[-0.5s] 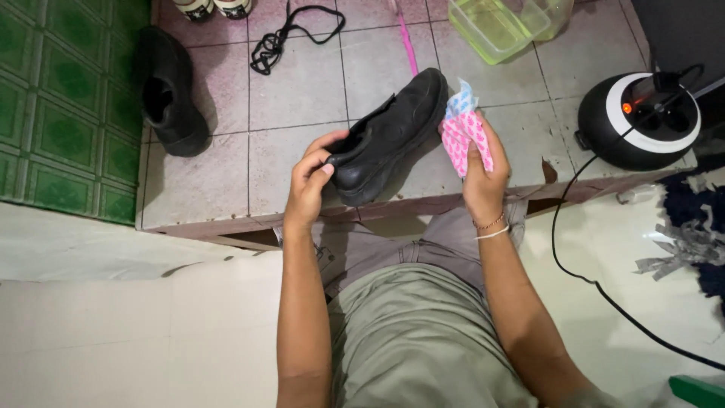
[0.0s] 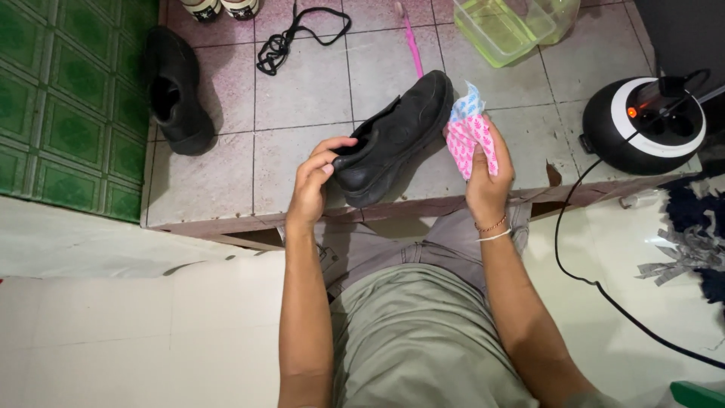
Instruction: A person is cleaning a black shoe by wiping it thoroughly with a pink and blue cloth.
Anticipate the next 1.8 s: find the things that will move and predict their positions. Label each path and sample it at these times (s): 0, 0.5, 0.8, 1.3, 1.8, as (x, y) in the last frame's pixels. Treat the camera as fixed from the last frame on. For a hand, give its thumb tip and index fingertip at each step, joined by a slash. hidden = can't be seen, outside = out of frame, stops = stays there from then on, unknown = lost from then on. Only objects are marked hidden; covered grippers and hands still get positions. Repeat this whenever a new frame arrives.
pink and blue cloth: (470, 134) (421, 138) (392, 160) (446, 122) (446, 128)
left hand: (334, 166)/(347, 174) (336, 167)/(348, 172) (335, 169)/(350, 171) (338, 169)/(348, 176) (377, 184)/(358, 173)
right hand: (481, 144)/(486, 116) (400, 161)/(388, 143) (375, 186)/(371, 169) (439, 141)/(424, 121) (448, 150)/(426, 135)

